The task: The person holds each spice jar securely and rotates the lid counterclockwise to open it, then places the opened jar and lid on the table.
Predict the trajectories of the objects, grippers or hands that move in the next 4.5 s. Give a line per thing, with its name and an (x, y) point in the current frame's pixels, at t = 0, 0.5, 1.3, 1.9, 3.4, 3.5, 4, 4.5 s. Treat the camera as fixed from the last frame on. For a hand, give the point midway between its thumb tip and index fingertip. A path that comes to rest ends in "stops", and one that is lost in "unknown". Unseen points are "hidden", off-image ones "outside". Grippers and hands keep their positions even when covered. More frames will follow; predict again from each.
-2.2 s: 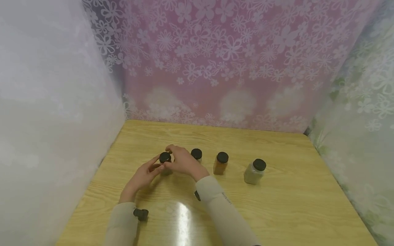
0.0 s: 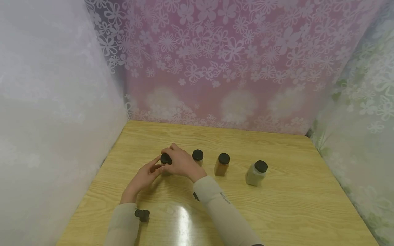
black spice jar lid: (166, 159) (166, 158) (166, 158) (166, 158) (166, 158) (166, 157) (167, 157) (173, 166)
right hand: (167, 159) (164, 160) (169, 158) (169, 156) (168, 158) (168, 158) (169, 158) (173, 166)

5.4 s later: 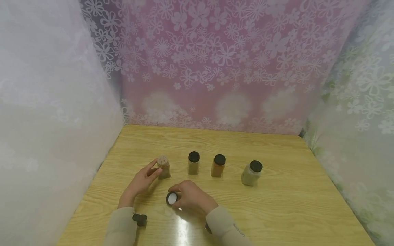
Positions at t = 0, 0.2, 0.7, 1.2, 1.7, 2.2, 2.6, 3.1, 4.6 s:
left hand: (164, 163) (163, 164) (163, 159) (192, 153) (197, 158) stops
right hand: (175, 199) (176, 200) (186, 179) (201, 151) (197, 156) stops

